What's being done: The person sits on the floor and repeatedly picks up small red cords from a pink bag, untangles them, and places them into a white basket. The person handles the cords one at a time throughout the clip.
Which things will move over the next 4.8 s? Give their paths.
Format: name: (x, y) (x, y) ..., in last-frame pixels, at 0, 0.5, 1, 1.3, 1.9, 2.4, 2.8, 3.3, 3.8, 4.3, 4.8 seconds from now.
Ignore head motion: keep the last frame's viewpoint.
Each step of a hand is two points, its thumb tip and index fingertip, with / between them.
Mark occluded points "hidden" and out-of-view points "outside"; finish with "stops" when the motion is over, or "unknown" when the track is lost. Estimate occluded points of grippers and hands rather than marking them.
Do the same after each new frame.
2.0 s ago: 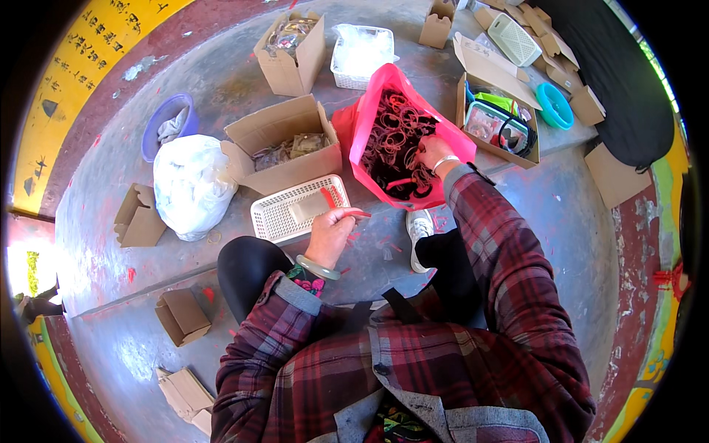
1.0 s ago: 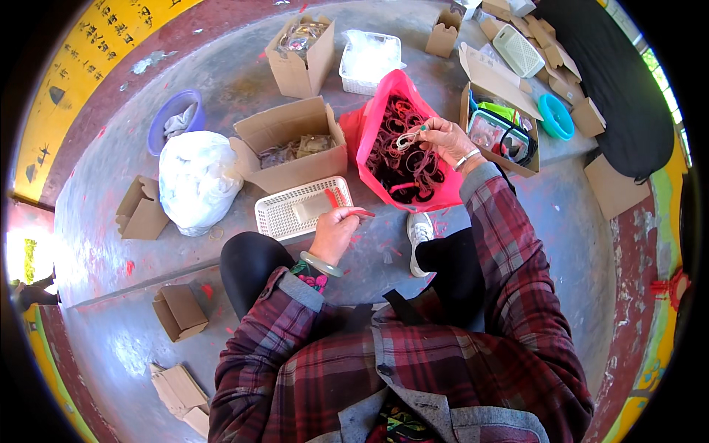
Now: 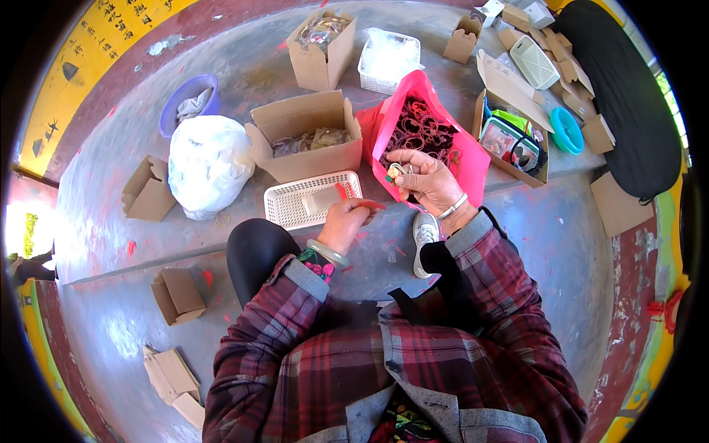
small clear plastic pouch with red strip: (369, 207) (367, 207) (374, 212) (372, 213) (375, 214) (373, 214) (373, 214) (374, 216) (376, 217) stops
coiled cord bracelet with beads: (397, 172) (383, 201) (384, 208) (382, 210) (382, 209) (383, 205) (381, 206) (380, 208) stops
right hand: (398, 176)/(392, 162) (381, 203)/(377, 197) (384, 211)/(382, 203) (381, 215)/(380, 209) (383, 211)/(381, 200) (383, 203)/(385, 202) (385, 205)/(383, 204) (384, 204)/(384, 204) (386, 206)/(384, 205) (386, 207)/(385, 207) (386, 219)/(380, 202)

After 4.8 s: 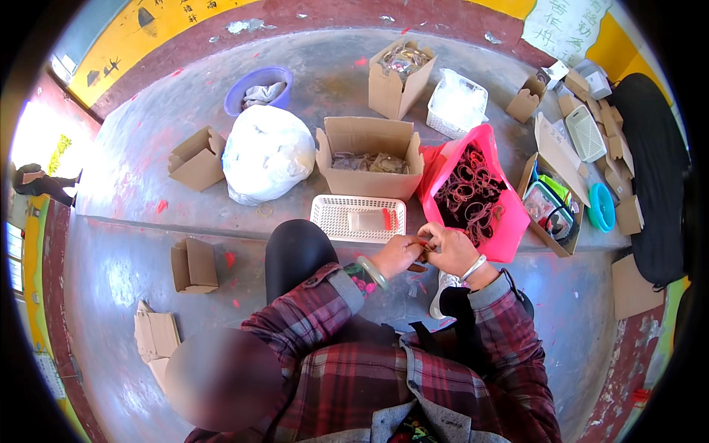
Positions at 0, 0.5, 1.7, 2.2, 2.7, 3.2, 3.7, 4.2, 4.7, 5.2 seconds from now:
small clear plastic pouch with red strip: (420, 251) (420, 254) (419, 245) (422, 248) (421, 242) (421, 245) (420, 245) (421, 245) (416, 248) (422, 236)
left hand: (420, 248)/(430, 250) (423, 245)/(433, 250) (417, 235)/(428, 236) (421, 242)/(431, 246) (417, 235)/(428, 235) (418, 236)/(429, 237) (418, 236)/(429, 237) (420, 235)/(430, 238) (420, 236)/(430, 240) (424, 252)/(436, 233)
right hand: (426, 253)/(425, 237) (419, 262)/(416, 229) (438, 243)/(433, 235) (433, 244)/(429, 240) (438, 236)/(431, 227) (433, 251)/(428, 239) (434, 253)/(429, 241) (428, 254)/(426, 241) (421, 258)/(419, 250) (422, 241)/(430, 228)

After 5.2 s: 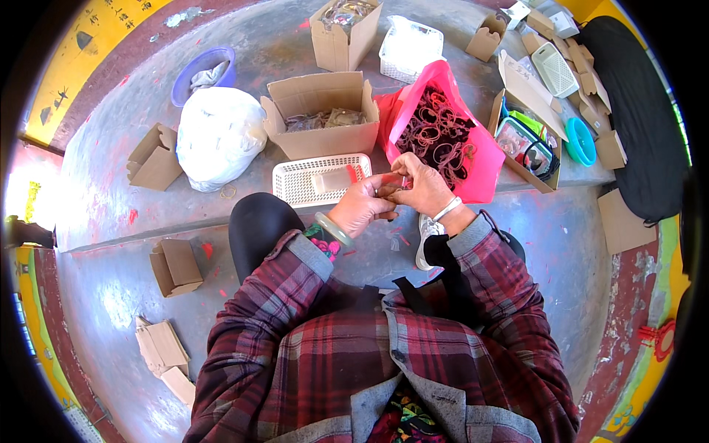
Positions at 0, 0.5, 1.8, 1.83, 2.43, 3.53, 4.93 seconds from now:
left hand: (394, 203)/(404, 181) (390, 189)/(390, 169) (389, 189)/(395, 187) (390, 189)/(395, 188) (388, 191)/(392, 190) (380, 175)/(389, 177) (382, 180)/(389, 178)
right hand: (389, 192)/(396, 177) (394, 183)/(394, 181) (396, 184)/(395, 183) (396, 184)/(394, 184) (396, 174)/(394, 173) (396, 178)/(394, 178) (394, 183)/(395, 181)

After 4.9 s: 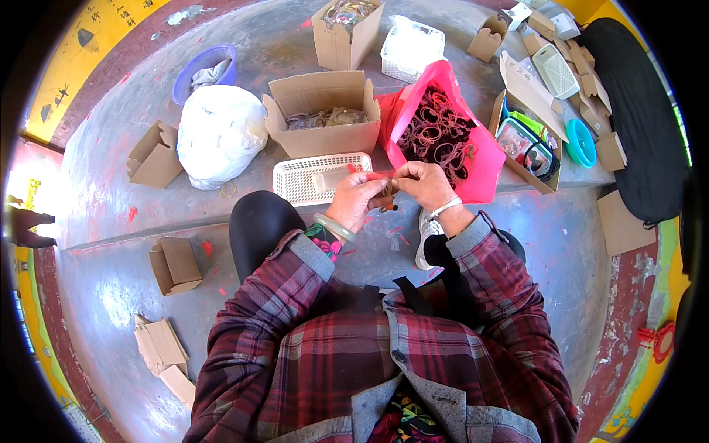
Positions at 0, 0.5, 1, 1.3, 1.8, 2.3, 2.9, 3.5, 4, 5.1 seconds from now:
right hand: (394, 182)/(395, 180) (393, 183)/(395, 181) (394, 179)/(395, 178) (400, 169)/(398, 173) (410, 162)/(407, 169) (400, 176)/(399, 170) (400, 181)/(402, 177) (399, 185)/(403, 184) (400, 183)/(402, 179) (404, 170)/(401, 169)

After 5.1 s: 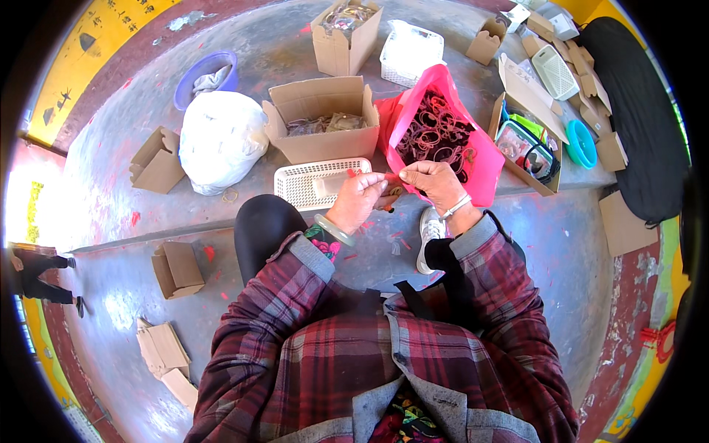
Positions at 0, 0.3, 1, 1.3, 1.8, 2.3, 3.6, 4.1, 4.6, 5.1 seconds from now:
small clear plastic pouch with red strip: (390, 190) (391, 191) (391, 191) (384, 190) (373, 212) (373, 217) (380, 234) (383, 234) (382, 235) (379, 224)
coiled cord bracelet with beads: (390, 197) (391, 196) (390, 196) (383, 197) (373, 220) hidden hidden hidden hidden hidden
left hand: (384, 184)/(397, 179) (385, 185)/(394, 179) (385, 182)/(395, 180) (379, 184)/(387, 182) (372, 202)/(380, 208) (369, 214)/(377, 217) (380, 220)/(384, 219) (385, 226)/(386, 222) (384, 226)/(385, 223) (376, 222)/(382, 225)
right hand: (402, 175)/(400, 174) (402, 174)/(400, 174) (404, 173)/(403, 175) (412, 166)/(410, 162) (405, 204)/(403, 201) (384, 233)/(384, 225) (384, 231)/(383, 224) (389, 230)/(389, 225) (387, 231)/(388, 225) (464, 320)/(458, 321)

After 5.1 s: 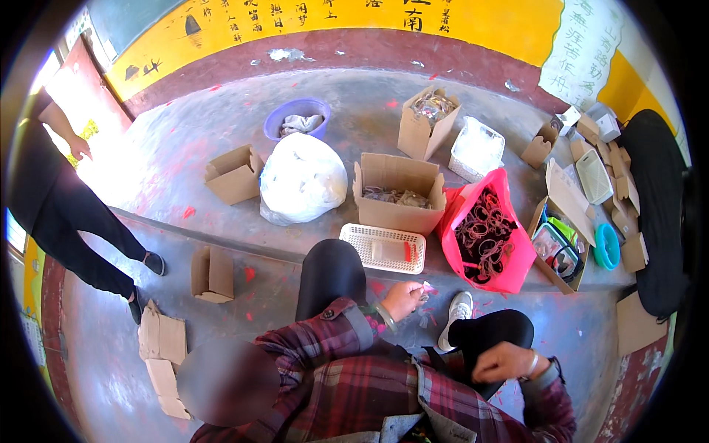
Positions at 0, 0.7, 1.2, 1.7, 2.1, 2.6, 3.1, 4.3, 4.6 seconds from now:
right hand: (480, 379)/(475, 381) (429, 285)/(429, 280) (427, 293)/(427, 285) (430, 294)/(431, 288) (429, 294)/(430, 290) (449, 342)/(451, 342) (474, 438)/(458, 426) (435, 294)/(434, 286) (437, 293)/(438, 287)

